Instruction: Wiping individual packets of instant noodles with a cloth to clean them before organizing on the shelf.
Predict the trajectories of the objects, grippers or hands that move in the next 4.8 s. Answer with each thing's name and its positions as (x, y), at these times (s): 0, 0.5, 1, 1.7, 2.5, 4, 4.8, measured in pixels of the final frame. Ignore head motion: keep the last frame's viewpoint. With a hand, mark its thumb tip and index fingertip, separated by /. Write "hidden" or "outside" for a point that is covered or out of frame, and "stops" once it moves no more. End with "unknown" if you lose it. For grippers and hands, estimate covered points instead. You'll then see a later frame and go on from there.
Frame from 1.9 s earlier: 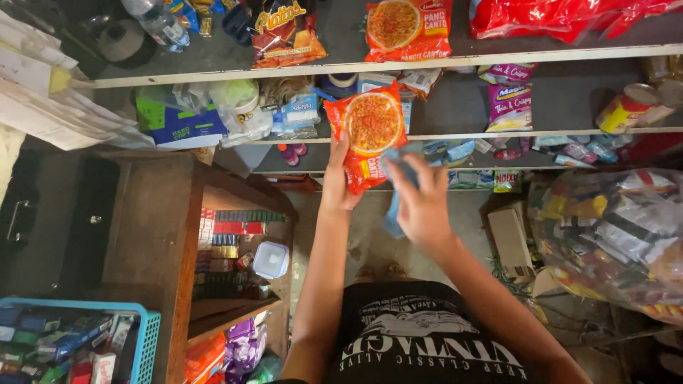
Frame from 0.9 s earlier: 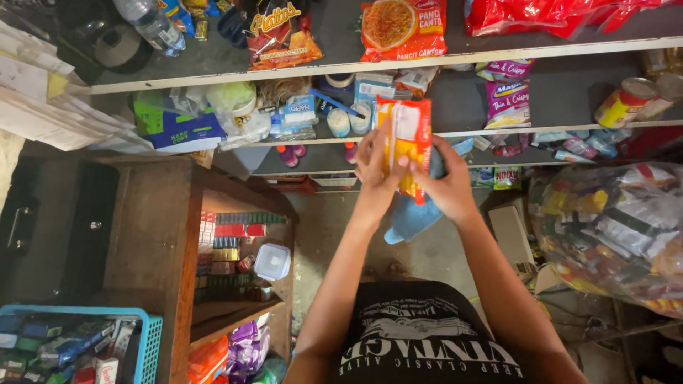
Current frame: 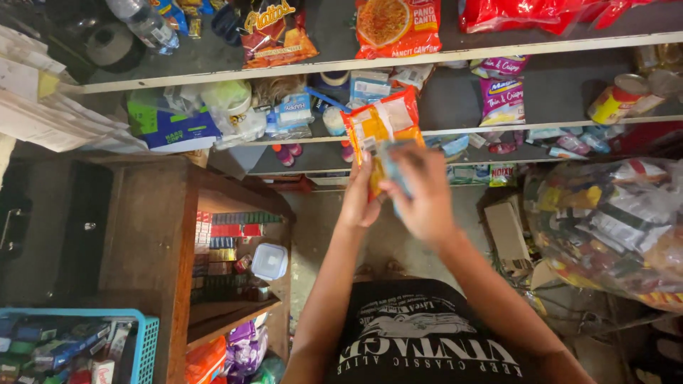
orange instant noodle packet: (384, 135) (387, 141) (383, 138) (373, 146) (376, 147) (371, 150) (364, 141)
blue cloth: (396, 174) (403, 176) (392, 174) (401, 181) (391, 188) (400, 179) (396, 159)
left hand: (365, 156)/(374, 143) (368, 155)/(376, 137) (359, 150)/(366, 137) (346, 155)/(360, 142) (376, 172)/(359, 141) (358, 165)/(345, 136) (336, 152)/(344, 131)
right hand: (384, 184)/(394, 155) (407, 163)/(399, 133) (397, 189)/(383, 159) (399, 171)/(397, 141) (392, 177)/(380, 146) (398, 161)/(393, 132) (383, 171)/(380, 138)

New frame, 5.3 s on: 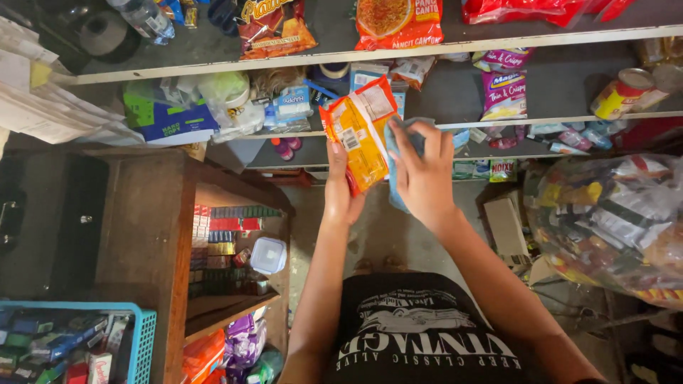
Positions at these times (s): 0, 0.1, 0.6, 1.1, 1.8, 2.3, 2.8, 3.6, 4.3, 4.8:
orange instant noodle packet: (362, 134) (364, 131) (361, 136) (370, 146) (376, 165) (378, 162) (378, 156) (371, 139) (400, 140) (385, 157)
blue cloth: (396, 165) (389, 148) (390, 179) (389, 180) (401, 187) (404, 181) (412, 177) (399, 189) (402, 217) (424, 215)
left hand: (335, 146)/(344, 127) (337, 146)/(346, 126) (332, 147)/(343, 126) (370, 161)/(360, 133) (386, 187)/(374, 141) (381, 184)/(366, 139) (368, 171)/(359, 134) (352, 152)/(348, 123) (386, 163)/(359, 127) (376, 180)/(378, 154)
right hand: (397, 157)/(392, 124) (381, 165)/(374, 134) (393, 163)/(387, 130) (389, 156)/(373, 125) (390, 146)/(380, 123) (405, 147)/(401, 119) (416, 138)/(413, 111) (405, 144)/(406, 118) (407, 166)/(404, 155) (419, 169)/(427, 151)

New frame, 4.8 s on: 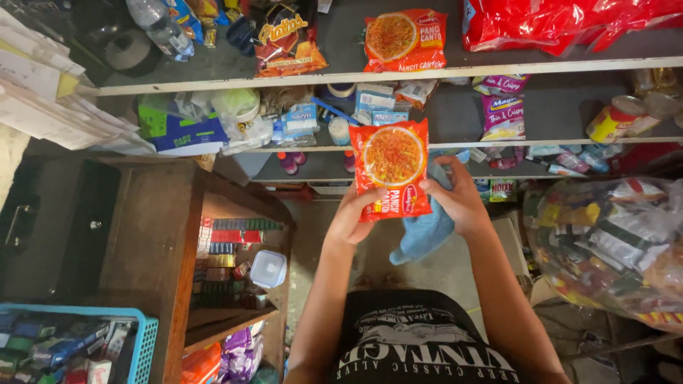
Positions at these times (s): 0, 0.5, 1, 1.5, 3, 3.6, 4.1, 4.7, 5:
orange instant noodle packet: (391, 169) (376, 152) (377, 159) (379, 166) (378, 178) (376, 167) (375, 166) (382, 177) (390, 167)
blue cloth: (427, 226) (382, 176) (389, 192) (384, 192) (408, 199) (390, 175) (407, 200) (408, 204) (378, 197)
left hand: (382, 191)/(384, 166) (361, 171)/(368, 154) (361, 167)/(364, 146) (380, 196)/(361, 153) (375, 203)/(373, 162) (358, 163)/(383, 153) (347, 154)/(378, 144) (361, 161)/(388, 153) (360, 155)/(392, 149)
right hand: (423, 182)/(431, 165) (368, 195)/(375, 161) (396, 190)/(384, 163) (394, 206)/(367, 179) (410, 178)/(397, 145) (396, 196)/(384, 151) (414, 198)/(406, 160) (411, 180)/(402, 144) (385, 219)/(365, 186)

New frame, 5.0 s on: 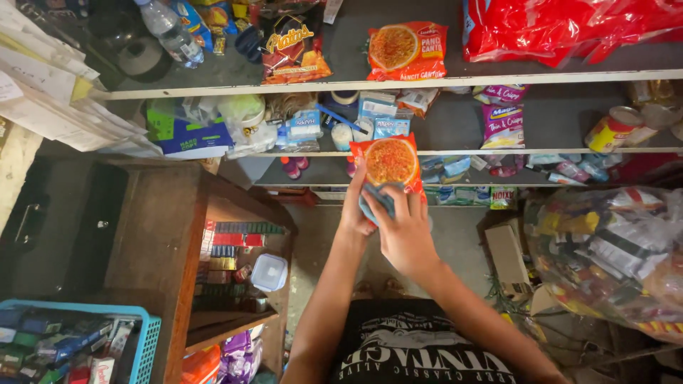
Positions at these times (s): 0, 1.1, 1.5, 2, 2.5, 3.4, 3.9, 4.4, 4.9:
orange instant noodle packet: (390, 174) (390, 163) (409, 161) (395, 26) outside outside outside stops
blue cloth: (378, 203) (430, 228) (437, 240) (434, 159) (423, 10) (411, 10) (414, 39) (430, 145) (430, 167)
left hand: (360, 162)/(391, 156) (381, 182)/(378, 148) (397, 178)/(374, 135) (381, 123)/(362, 18) outside outside outside (395, 90)/(393, 44) (397, 104)/(384, 58)
right hand: (384, 225)/(365, 192) (443, 188)/(437, 174) (432, 191)/(430, 184) (433, 85)/(443, 79) outside outside outside (402, 79)/(418, 31) (413, 113)/(427, 72)

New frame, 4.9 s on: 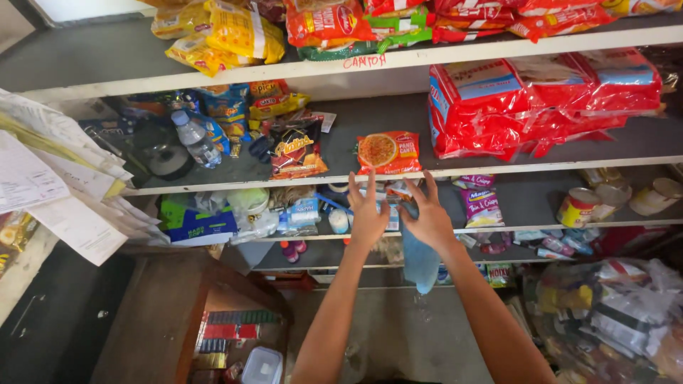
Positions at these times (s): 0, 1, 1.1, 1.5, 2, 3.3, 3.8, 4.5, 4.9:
blue cloth: (419, 254) (405, 272) (406, 280) (417, 309) (415, 323) (417, 326) (410, 331) (410, 336) (390, 254)
orange instant noodle packet: (388, 153) (389, 188) (386, 195) (390, 223) (387, 236) (378, 241) (379, 235) (365, 237) (365, 246)
left hand: (385, 202)/(371, 168) (378, 201)/(361, 195) (372, 204)/(358, 198) (367, 228)/(360, 207) (384, 264)/(355, 218) (366, 254)/(346, 222) (374, 255)/(345, 219) (347, 238)/(331, 215) (375, 252)/(371, 230)
right hand: (399, 209)/(406, 177) (398, 229)/(410, 202) (397, 238)/(407, 211) (408, 260)/(419, 222) (411, 271)/(417, 235) (403, 276)/(396, 277) (396, 272)/(390, 274) (396, 283)/(393, 291) (389, 222)/(391, 207)

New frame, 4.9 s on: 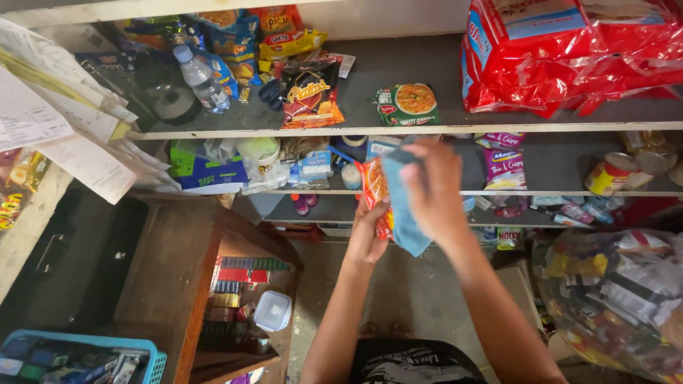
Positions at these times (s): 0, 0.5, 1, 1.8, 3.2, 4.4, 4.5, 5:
blue cloth: (404, 203) (398, 217) (388, 226) (408, 241) (411, 239) (393, 242) (405, 237) (397, 245)
orange instant noodle packet: (376, 194) (383, 185) (395, 192) (388, 206) (386, 217) (385, 198) (382, 201) (382, 194)
left hand: (387, 200)/(383, 177) (377, 197)/(378, 173) (371, 198)/(383, 189) (369, 203)/(384, 191) (396, 243)/(387, 196) (358, 199)/(380, 188) (357, 199)/(374, 187) (349, 194)/(372, 183)
right hand: (407, 168)/(410, 151) (396, 202)/(394, 171) (396, 229)/(385, 197) (399, 203)/(401, 193) (396, 207)/(395, 198) (387, 238)/(378, 225) (400, 213)/(397, 202) (391, 235)/(387, 222)

